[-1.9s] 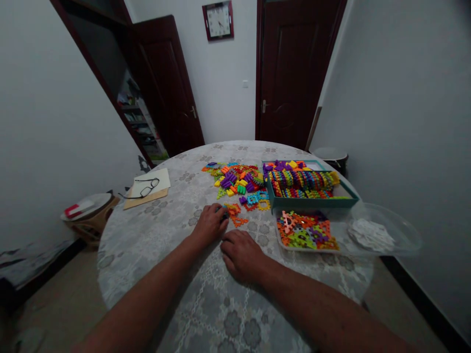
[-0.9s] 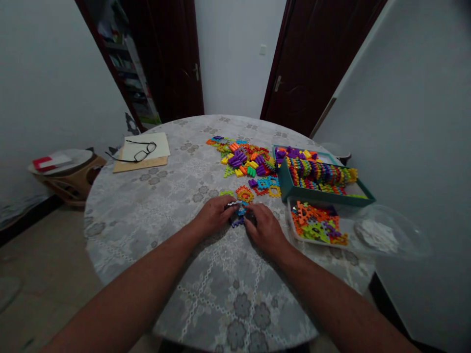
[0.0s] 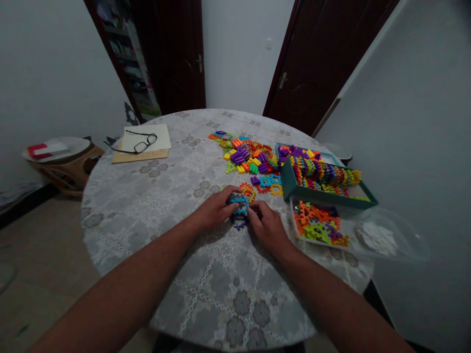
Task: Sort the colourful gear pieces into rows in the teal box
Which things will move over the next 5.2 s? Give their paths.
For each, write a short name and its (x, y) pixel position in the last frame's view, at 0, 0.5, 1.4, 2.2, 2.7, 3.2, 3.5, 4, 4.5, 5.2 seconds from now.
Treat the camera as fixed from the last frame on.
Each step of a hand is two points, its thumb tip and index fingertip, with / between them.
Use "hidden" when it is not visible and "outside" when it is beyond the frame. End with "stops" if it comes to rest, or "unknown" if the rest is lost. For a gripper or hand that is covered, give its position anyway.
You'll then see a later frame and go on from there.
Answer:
stack of blue and purple gears: (239, 207) (238, 208) (245, 211) (248, 213) (316, 173) hidden hidden hidden hidden hidden
bunch of green and yellow gears: (228, 190) (228, 190) (228, 190) (228, 190) (228, 190) (228, 190) (230, 194) (237, 199) (232, 198) (225, 191)
left hand: (237, 205)/(241, 193) (233, 201)/(236, 192) (244, 223)/(250, 211) (242, 216)/(247, 210) (236, 203)/(240, 202) (234, 201)/(238, 201) (229, 199)/(233, 191) (232, 208)/(238, 198) (232, 203)/(238, 183) (226, 189)/(228, 179)
right hand: (248, 213)/(246, 209) (242, 226)/(242, 208) (252, 217)/(252, 217) (249, 218)/(247, 215) (317, 174)/(318, 175) (305, 169)/(304, 182) (316, 168)/(307, 172) (244, 202)/(245, 193) (237, 209)/(234, 194) (250, 206)/(250, 203)

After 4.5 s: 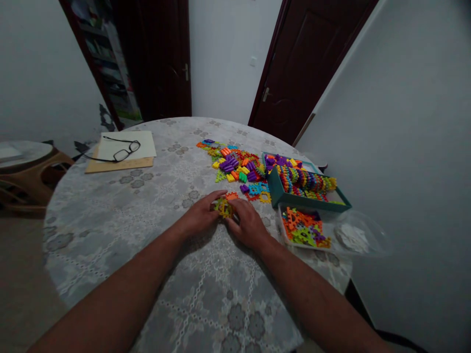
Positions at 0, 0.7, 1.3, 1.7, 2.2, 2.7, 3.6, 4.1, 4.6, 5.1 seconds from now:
bunch of green and yellow gears: (224, 208) (216, 201) (218, 198) (217, 199) (215, 198) (218, 208) (216, 202) (226, 205) (230, 211) (233, 213)
orange triangular piece: hidden (238, 210) (289, 198) hidden hidden hidden hidden hidden hidden hidden
orange round gear: (232, 196) (232, 196) (232, 196) (232, 196) (232, 209) (226, 208) (224, 206) hidden hidden hidden
red gear: hidden (252, 198) (252, 198) (252, 198) (252, 198) (252, 198) (241, 209) (226, 215) (230, 222) (229, 218)
left hand: (224, 213)/(230, 193) (218, 199)/(219, 188) (220, 201)/(221, 198) (220, 199)/(220, 197) (220, 199)/(219, 195) (227, 203)/(226, 200) (223, 207)/(223, 197) (230, 209)/(230, 201) (230, 220)/(237, 201) (230, 223)/(233, 218)
right hand: (229, 219)/(226, 203) (241, 215)/(241, 212) (283, 202)/(282, 198) (260, 206)/(258, 197) (231, 217)/(234, 216) (231, 219)/(229, 216) (243, 213)/(239, 209) (230, 219)/(224, 217) (236, 213)/(232, 206) (233, 223)/(232, 216)

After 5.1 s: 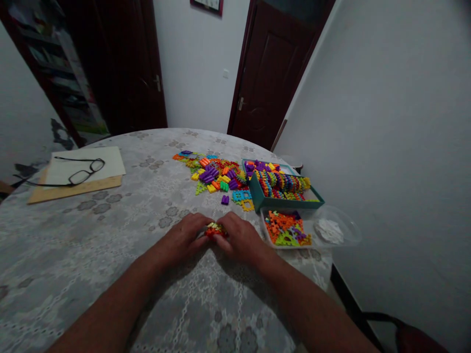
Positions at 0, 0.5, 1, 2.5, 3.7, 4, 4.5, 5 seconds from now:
bunch of green and yellow gears: (214, 227) (212, 229) (248, 202) hidden hidden hidden hidden hidden
red gear: (211, 233) (210, 235) (243, 206) hidden hidden hidden hidden hidden
light blue gear pieces: (241, 195) (241, 195) (241, 195) (239, 194) (221, 225) (217, 229) (214, 230) (210, 229)
yellow ring gear: (248, 206) (248, 206) hidden hidden (231, 225) (230, 232) (230, 222) (222, 227)
purple ridged block: (225, 200) (225, 200) (225, 200) (225, 200) (208, 205) stops
left hand: (213, 238)/(216, 232) (210, 238)/(218, 228) (211, 234)/(218, 223) (206, 229)/(211, 224) (213, 244)/(217, 230) (209, 244)/(211, 234) (206, 243)/(216, 227) (207, 239)/(218, 211)
right hand: (216, 237)/(215, 230) (214, 238)/(210, 229) (249, 204)/(249, 202) (225, 202)/(232, 194) (232, 231)/(231, 222) (231, 235)/(226, 226) (233, 227)/(226, 222) (224, 235)/(221, 231)

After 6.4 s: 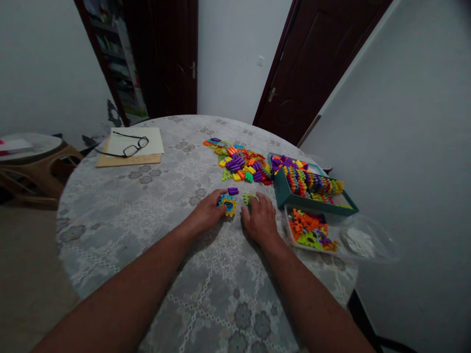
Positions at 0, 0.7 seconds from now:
lime green square piece: (248, 199) (238, 221)
right hand: (244, 208)/(247, 198) (246, 216)/(245, 208)

